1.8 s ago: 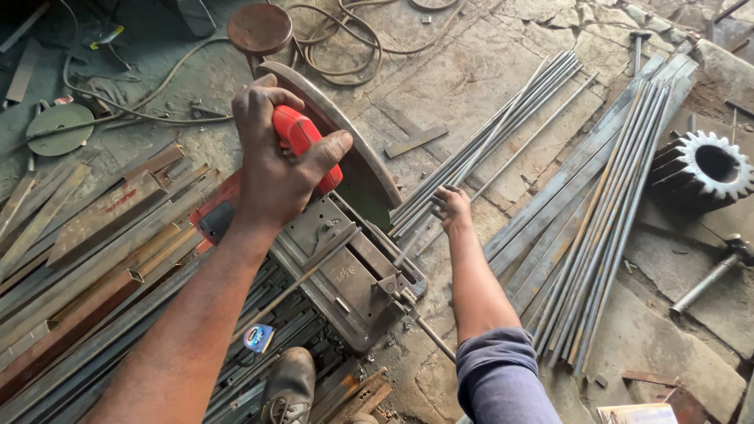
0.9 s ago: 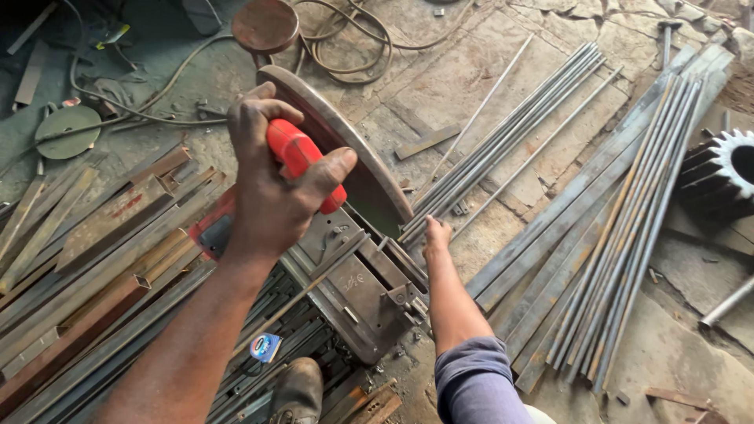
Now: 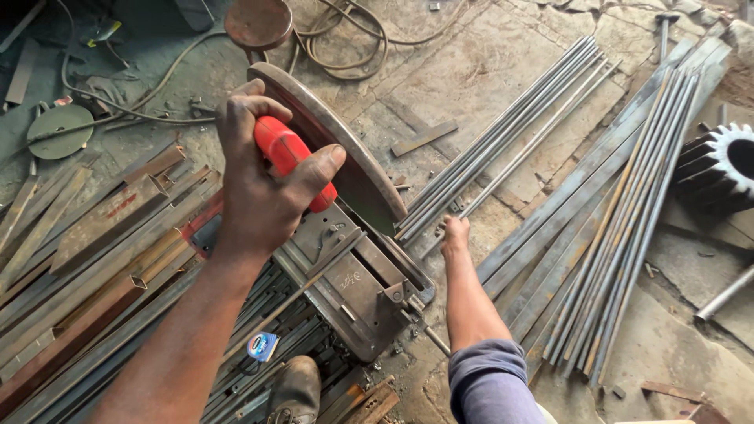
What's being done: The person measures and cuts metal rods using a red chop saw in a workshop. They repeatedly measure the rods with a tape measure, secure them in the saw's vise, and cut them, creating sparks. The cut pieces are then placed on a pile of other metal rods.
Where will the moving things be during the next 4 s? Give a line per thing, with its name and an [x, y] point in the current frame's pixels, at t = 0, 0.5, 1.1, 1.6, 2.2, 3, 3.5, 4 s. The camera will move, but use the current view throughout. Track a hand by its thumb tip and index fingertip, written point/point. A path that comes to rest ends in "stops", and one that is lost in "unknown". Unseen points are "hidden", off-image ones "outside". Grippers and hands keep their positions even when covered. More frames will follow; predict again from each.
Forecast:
red chop saw: [295, 174] [305, 160] [288, 165] stops
long rusty steel rod: [259, 324] [259, 324] [259, 324] [209, 357] [242, 350] [282, 312] stops
cut steel rod: [533, 139] [508, 167] stops
tape measure: [263, 345] [263, 345] [263, 345] [263, 345] [263, 345] [321, 313] [299, 335] [310, 381]
small white chalk stick: [349, 312] [349, 312] [329, 303] hidden hidden hidden hidden hidden
left hand: [336, 151]/[281, 122] [375, 133]/[307, 71] outside outside [284, 335]/[261, 335] [343, 330]/[315, 299] [298, 337]/[298, 320] [327, 380]/[319, 345]
right hand: [449, 210]/[452, 208] [402, 267]/[398, 259] [369, 304]/[372, 302] [483, 321]/[477, 308] [477, 321]/[471, 310] [485, 311]/[482, 297] [461, 305]/[451, 304] [327, 385]/[326, 365]

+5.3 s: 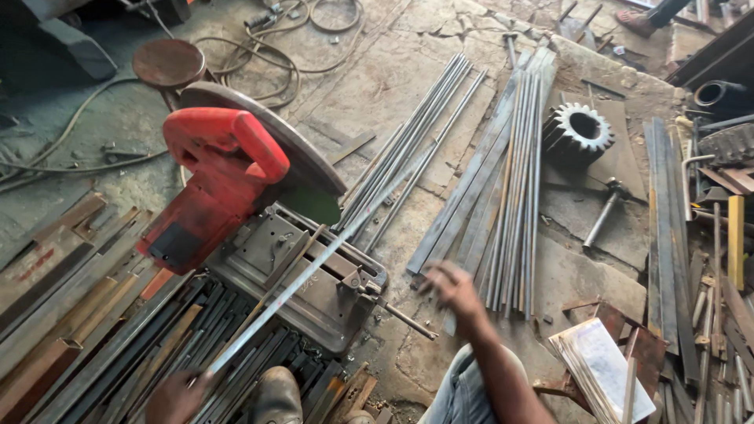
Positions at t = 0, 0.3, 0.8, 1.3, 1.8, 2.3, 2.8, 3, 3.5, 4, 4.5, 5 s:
long rusty steel rod: [236, 333] [236, 333] [236, 333] [236, 333] [236, 333] [236, 333] [236, 333] [236, 333] [202, 413] [225, 391] [253, 333] [253, 333]
tape measure: [194, 383] [220, 355] [220, 351] [219, 348] [220, 346] [220, 344] [217, 352] [197, 388] outside outside [217, 382] [201, 387]
left hand: [212, 368]/[203, 375] [230, 345]/[226, 352] [228, 344]/[225, 354] [227, 342]/[224, 350] [228, 340]/[225, 349] [227, 338]/[225, 347] [224, 345]/[215, 352] [202, 377]/[193, 383] outside outside [227, 373]/[220, 377] [220, 371]/[207, 377]
right hand: [431, 277]/[427, 270] [375, 335]/[377, 317] [371, 333]/[375, 317] [371, 332]/[374, 317] [370, 333]/[375, 319] [372, 331]/[377, 317] [338, 336]/[338, 336] [256, 384]/[254, 384] outside [228, 379]/[225, 390] [259, 374]/[251, 367] [327, 263]/[325, 272]

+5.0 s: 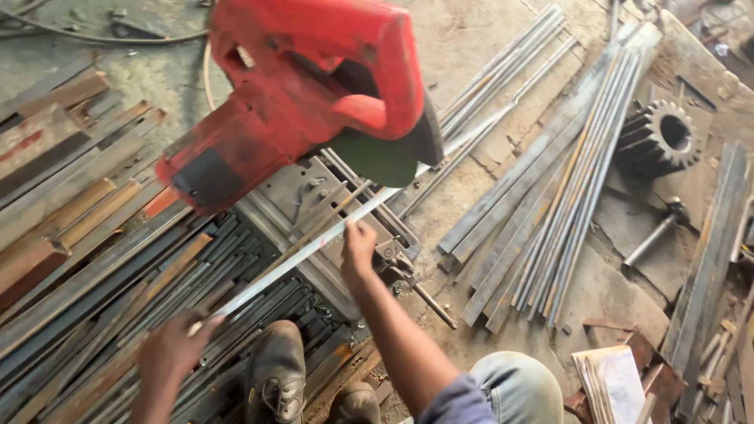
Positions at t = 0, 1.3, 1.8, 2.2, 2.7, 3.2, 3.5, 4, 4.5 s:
long rusty steel rod: [271, 271] [265, 271] [265, 271] [243, 298] stops
tape measure: [194, 327] [246, 294] [248, 293] [228, 297] [213, 311] [215, 313] [215, 316] stops
small white chalk stick: hidden hidden hidden hidden hidden hidden [297, 271] [272, 281] [262, 284]
left hand: [219, 317]/[202, 319] [262, 289]/[252, 296] [261, 288]/[252, 295] [241, 290]/[230, 296] [228, 306]/[214, 308] [232, 307]/[217, 309] [231, 308]/[217, 312] stops
right hand: [348, 223]/[344, 231] [354, 201]/[354, 200] [353, 202]/[353, 202] [350, 236]/[352, 218] [324, 288]/[319, 277] [317, 278]/[314, 276] [307, 276]/[304, 269] [279, 284]/[273, 277] [270, 288]/[264, 284]

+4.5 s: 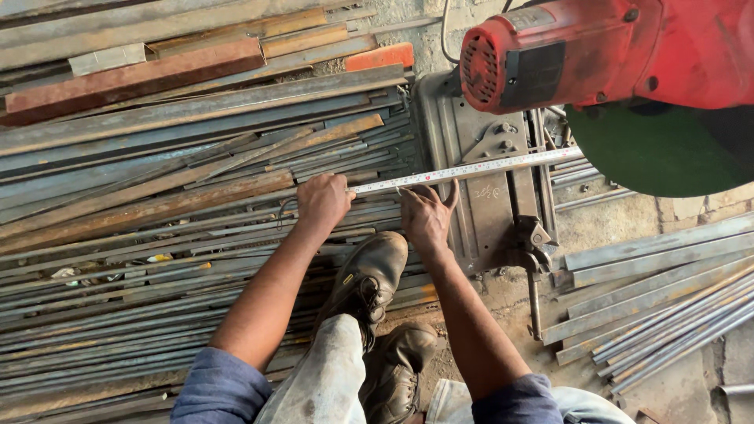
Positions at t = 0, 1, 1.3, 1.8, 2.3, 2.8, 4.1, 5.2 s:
red chop saw: [648, 59] [648, 59] [648, 59] [648, 59] [648, 59] [648, 59] [648, 59] [609, 134]
long rusty steel rod: [353, 188] [353, 188] [353, 188] [353, 188] [353, 188] [353, 188] [328, 189] [343, 171]
tape measure: [338, 193] [338, 195] [339, 193] [341, 193] [369, 212] [389, 222] [474, 247] [474, 247]
small white chalk stick: [399, 191] [405, 192] hidden hidden hidden [497, 222] [503, 220] [503, 220]
left hand: [355, 195]/[341, 191] [355, 196]/[340, 193] [356, 195]/[342, 192] [358, 194]/[344, 191] [395, 219]/[379, 207] [416, 230]/[402, 208] [300, 199]/[282, 197] [365, 175]/[354, 173]
right hand: [404, 199]/[401, 191] [407, 201]/[403, 190] [409, 204]/[403, 201] [480, 221]/[488, 208] [507, 195]/[489, 185] [490, 216]/[469, 214] outside [697, 242]/[723, 194]

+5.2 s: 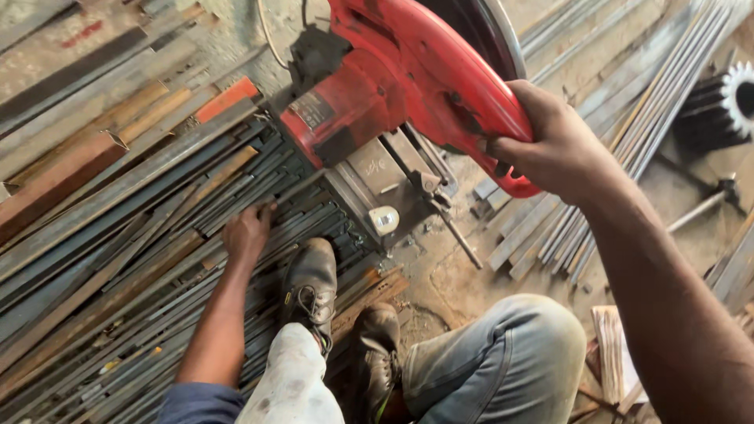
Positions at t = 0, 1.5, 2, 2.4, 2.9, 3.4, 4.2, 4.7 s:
red chop saw: [406, 88] [409, 129] [407, 108] [400, 115] [396, 119] [400, 116] [405, 41] [425, 35]
long rusty steel rod: [259, 212] [265, 205] [230, 225] [222, 226] [215, 232] [223, 223] [290, 191] [290, 191]
cut rusty steel rod: hidden hidden hidden [601, 32] [601, 32] [601, 32] [601, 32] [587, 15]
left hand: [273, 207]/[265, 209] [282, 192]/[269, 199] [275, 225]/[256, 195] [281, 236]/[252, 200] [284, 241]/[248, 202] [306, 232]/[293, 208] [539, 85]/outside [546, 77]/outside
right hand: [486, 145]/[487, 100] [498, 197]/[493, 176] [488, 199]/[481, 184] [472, 204]/[469, 186] [470, 210]/[467, 188] [466, 207]/[463, 187] [505, 130]/[486, 125] [441, 90]/[433, 80]

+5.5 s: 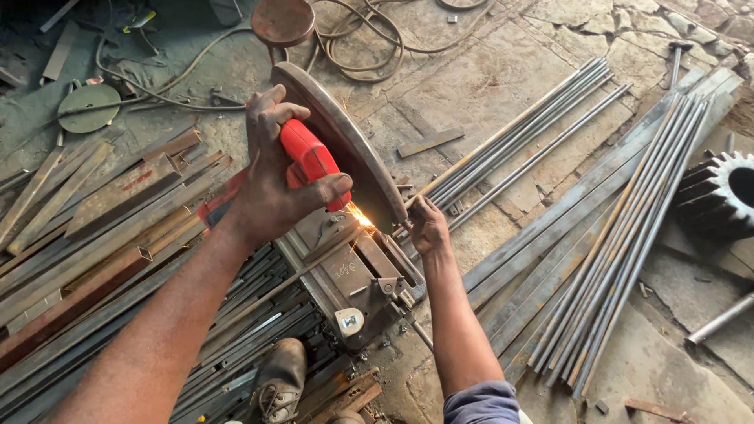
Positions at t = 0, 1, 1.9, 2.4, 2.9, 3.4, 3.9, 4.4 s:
red chop saw: [306, 171] [305, 175] [289, 167] [284, 154] stops
long rusty steel rod: [259, 300] [259, 300] [259, 300] [259, 300] [228, 344] [235, 340] [237, 332] [250, 335]
cut rusty steel rod: [495, 139] [522, 158] [491, 170] [491, 170] hidden hidden hidden hidden
left hand: [346, 189]/[303, 110] [344, 200]/[302, 118] [346, 190]/[293, 106] [192, 319]/[178, 295] outside [111, 415]/[93, 416] [230, 329]/[225, 324] [206, 357]/[194, 357]
right hand: [420, 196]/[412, 195] [456, 227]/[443, 233] [395, 271]/[390, 262] [362, 296]/[359, 288] [347, 292]/[348, 286] [447, 315]/[441, 303] stops

